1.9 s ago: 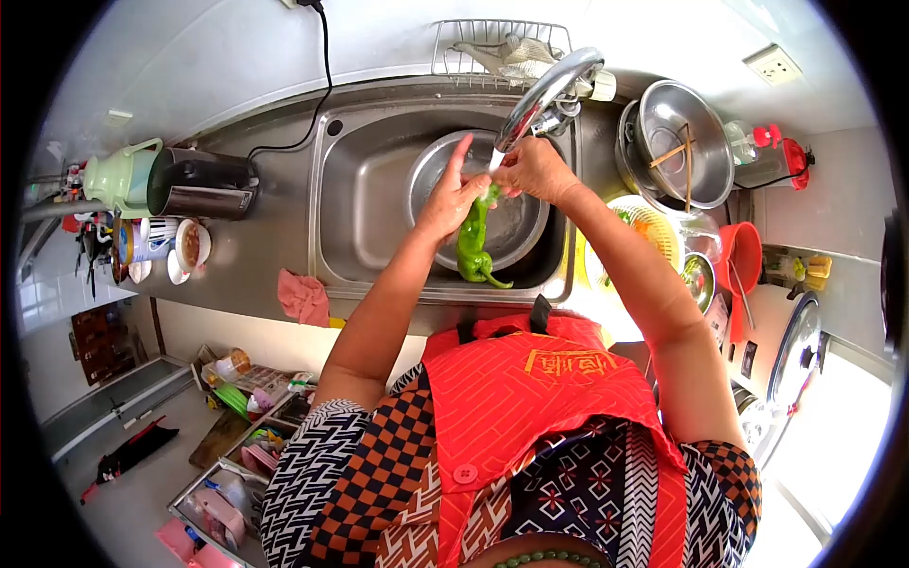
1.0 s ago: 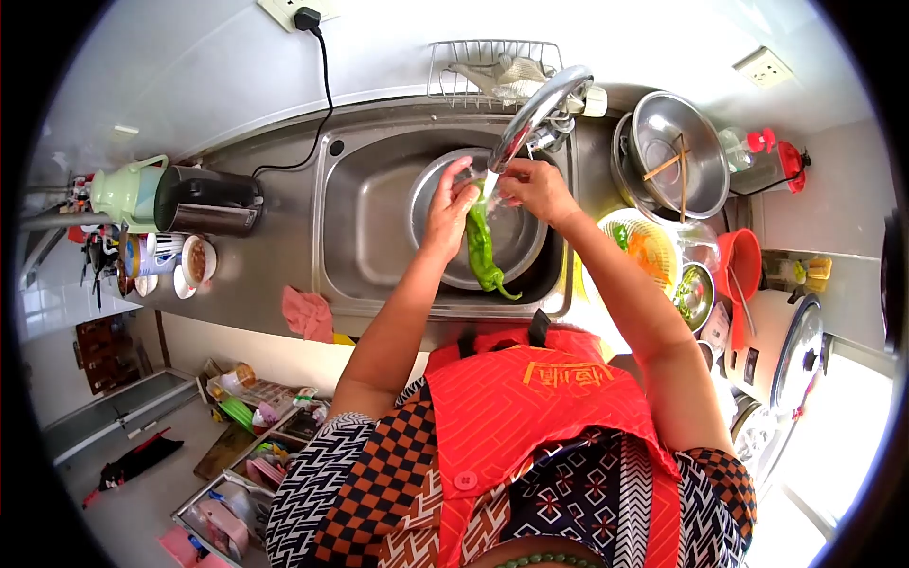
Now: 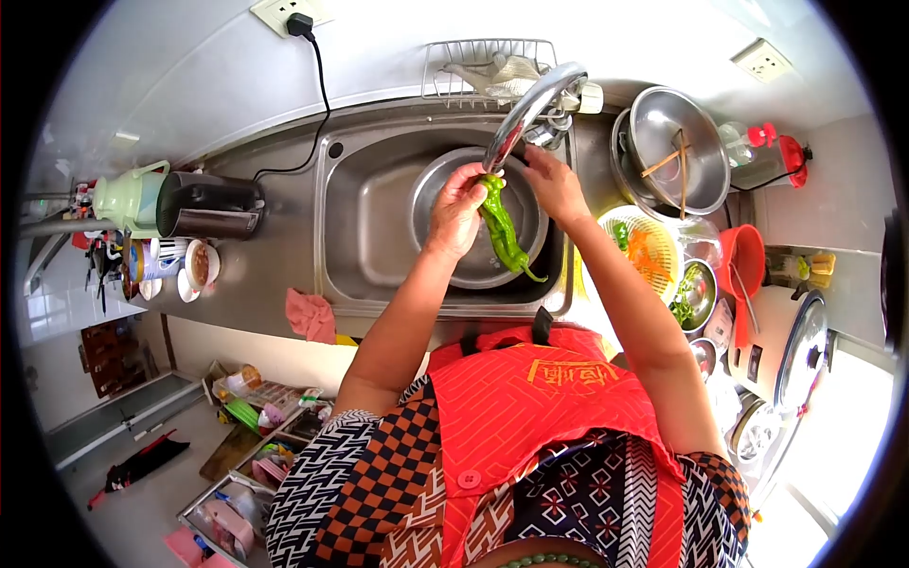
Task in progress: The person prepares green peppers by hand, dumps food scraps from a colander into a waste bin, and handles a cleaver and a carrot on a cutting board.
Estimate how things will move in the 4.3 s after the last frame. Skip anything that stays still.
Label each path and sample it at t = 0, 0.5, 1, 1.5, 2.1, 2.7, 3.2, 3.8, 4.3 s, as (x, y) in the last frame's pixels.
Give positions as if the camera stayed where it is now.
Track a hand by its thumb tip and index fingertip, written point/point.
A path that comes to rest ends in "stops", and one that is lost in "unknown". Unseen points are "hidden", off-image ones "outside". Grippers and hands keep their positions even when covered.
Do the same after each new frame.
long light green pepper: (501, 230) (493, 229) (535, 259) (602, 294) (689, 333) (681, 315) (669, 306) (659, 292) (737, 401)
left hand: (484, 187)/(485, 169) (457, 177)/(458, 166) (527, 266)/(527, 220) (573, 278)/(575, 267) (640, 304)/(644, 299) (632, 283)/(637, 276) (615, 285)/(619, 259) (632, 282)/(633, 275) (677, 366)/(693, 351)
right hand: (528, 169)/(529, 151) (525, 249)/(526, 226) (538, 254)/(538, 255) (584, 282)/(583, 278) (639, 309)/(640, 312) (643, 295)/(644, 294) (659, 287)/(658, 286) (654, 303)/(653, 285) (666, 347)/(684, 322)

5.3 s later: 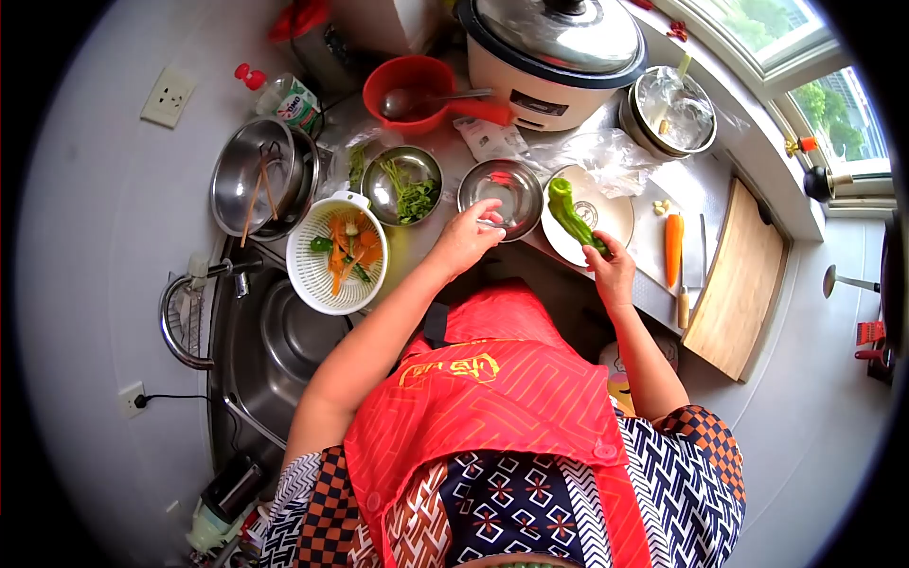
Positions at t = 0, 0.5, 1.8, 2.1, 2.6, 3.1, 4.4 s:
dark green pepper: (321, 244) (321, 244) (315, 247) (297, 257) (309, 273) (306, 314) (320, 270)
left hand: (500, 234)/(498, 205) (504, 251)/(507, 236) (310, 283)/(301, 258) (300, 279)/(274, 260) (315, 270)/(300, 261) (330, 293)/(317, 287) (313, 271)/(326, 275)
right hand: (585, 246)/(593, 232) (580, 244)/(591, 235) (315, 258)/(320, 240) (301, 267)/(285, 246) (307, 271)/(300, 264) (324, 291)/(324, 281) (322, 264)/(323, 263)

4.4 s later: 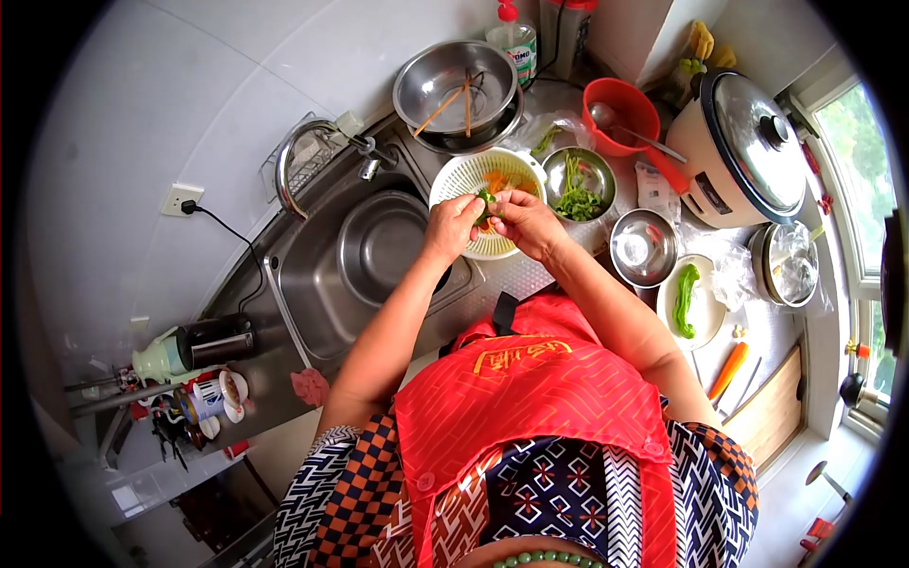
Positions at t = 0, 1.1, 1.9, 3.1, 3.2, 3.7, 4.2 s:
dark green pepper: (484, 204) (477, 210) (467, 212) (477, 208) (469, 211) (457, 209) (467, 231)
left hand: (482, 202)/(487, 212) (468, 199)/(472, 200) (457, 201)/(464, 198) (469, 213)/(472, 197) (465, 203)/(468, 191) (442, 189)/(449, 180) (466, 226)/(468, 193)
right hand: (495, 202)/(494, 200) (492, 219)/(496, 207) (497, 198)/(499, 185) (489, 201)/(489, 200) (491, 195)/(488, 195) (465, 221)/(469, 210) (464, 230)/(466, 232)

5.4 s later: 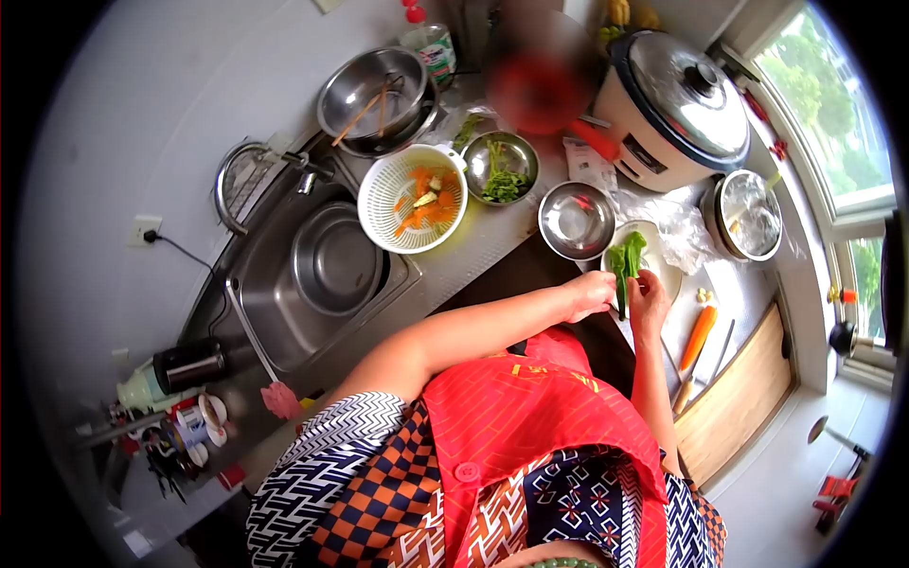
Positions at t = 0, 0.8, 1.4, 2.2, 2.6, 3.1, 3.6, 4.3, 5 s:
white and yellow plastic colander: (412, 199) (406, 199) (414, 204) (351, 250) (301, 294) (297, 313) (300, 313) (278, 350) (280, 491)
carrot peels and vegetable scraps: (429, 200) (429, 200) (431, 206) (369, 243) (312, 288) (307, 306) (309, 308) (288, 339) (282, 482)
left hand: (612, 300)/(622, 283) (383, 241)/(356, 217) (387, 241)/(377, 222) (343, 285)/(338, 276) (299, 323)/(291, 316) (294, 341)/(288, 335) (295, 345)/(289, 338) (286, 386)/(271, 382) (298, 510)/(293, 509)
right hand: (633, 279)/(640, 272) (396, 240)/(395, 235) (382, 255)/(386, 256) (342, 298)/(340, 295) (296, 271)/(298, 269) (357, 281)/(358, 280) (352, 283)/(356, 280) (272, 348)/(267, 351) (273, 493)/(274, 498)

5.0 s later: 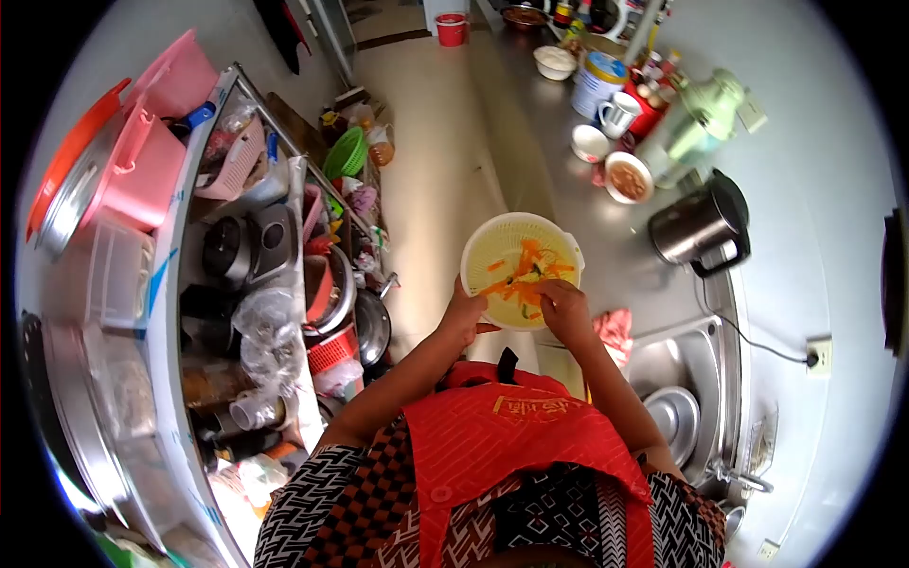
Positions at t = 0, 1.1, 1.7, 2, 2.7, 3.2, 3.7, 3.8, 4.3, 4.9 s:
white and yellow plastic colander: (521, 270) (405, 106) (418, 115) (421, 130) (421, 135) (400, 65) (394, 27) (398, 18) outside outside
carrot peels and vegetable scraps: (527, 274) (413, 116) (424, 121) (427, 135) (427, 140) (409, 79) (402, 42) (406, 33) (401, 9) outside
small green pepper stem: hidden (477, 159) (477, 159) (477, 159) (469, 143) (414, 56) hidden hidden hidden hidden
left hand: (492, 303)/(484, 269) (395, 131)/(386, 129) (406, 124)/(400, 122) (413, 138)/(407, 137) (414, 144)/(407, 142) (389, 78)/(381, 77) (385, 37)/(377, 40) (390, 26)/(382, 30) (388, 3)/(386, 5) outside
right hand: (545, 298)/(537, 291) (418, 105)/(413, 104) (465, 110)/(467, 109) (476, 153)/(474, 152) (471, 147)/(470, 143) (419, 62)/(414, 57) (409, 20)/(406, 19) (413, 15)/(410, 13) outside outside

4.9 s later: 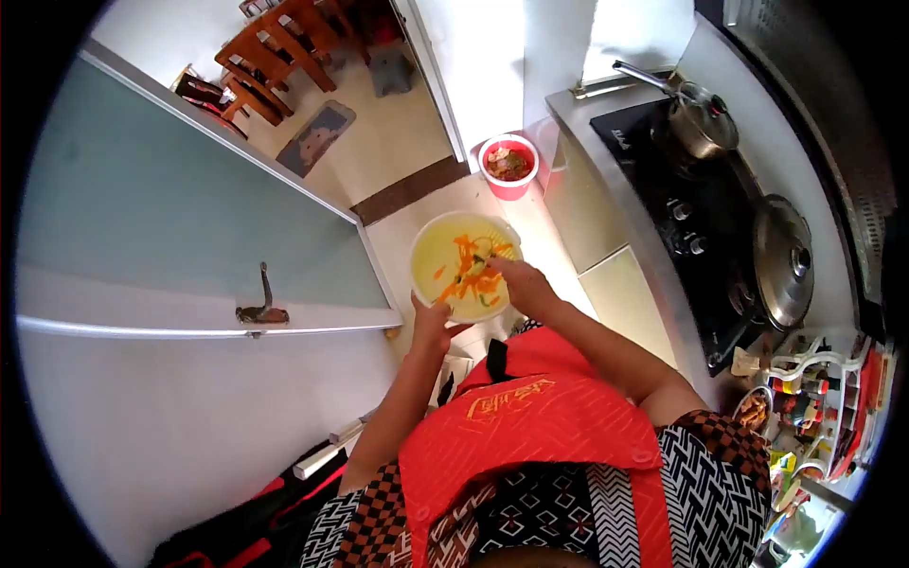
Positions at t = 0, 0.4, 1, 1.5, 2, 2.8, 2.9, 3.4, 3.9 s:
white and yellow plastic colander: (466, 266) (462, 168) (479, 122) (494, 136) (493, 142) (492, 147) (495, 139) stops
carrot peels and vegetable scraps: (476, 271) (469, 184) (480, 139) (494, 146) (501, 141) (500, 147) (504, 139) (511, 130) (511, 130)
left hand: (452, 308)/(424, 284) (448, 194)/(428, 179) (471, 130)/(455, 126) (485, 139)/(467, 133) (495, 141)/(479, 133) (492, 148)/(468, 140) (493, 142)/(471, 134) (482, 144)/(470, 138) (481, 144)/(473, 136)
right hand: (500, 279)/(491, 262) (495, 171)/(486, 158) (509, 124)/(501, 119) (486, 158)/(488, 152) (494, 158)/(498, 158) (488, 156)/(487, 155) (490, 152)/(488, 151) (478, 159)/(478, 158) (482, 144)/(483, 143)

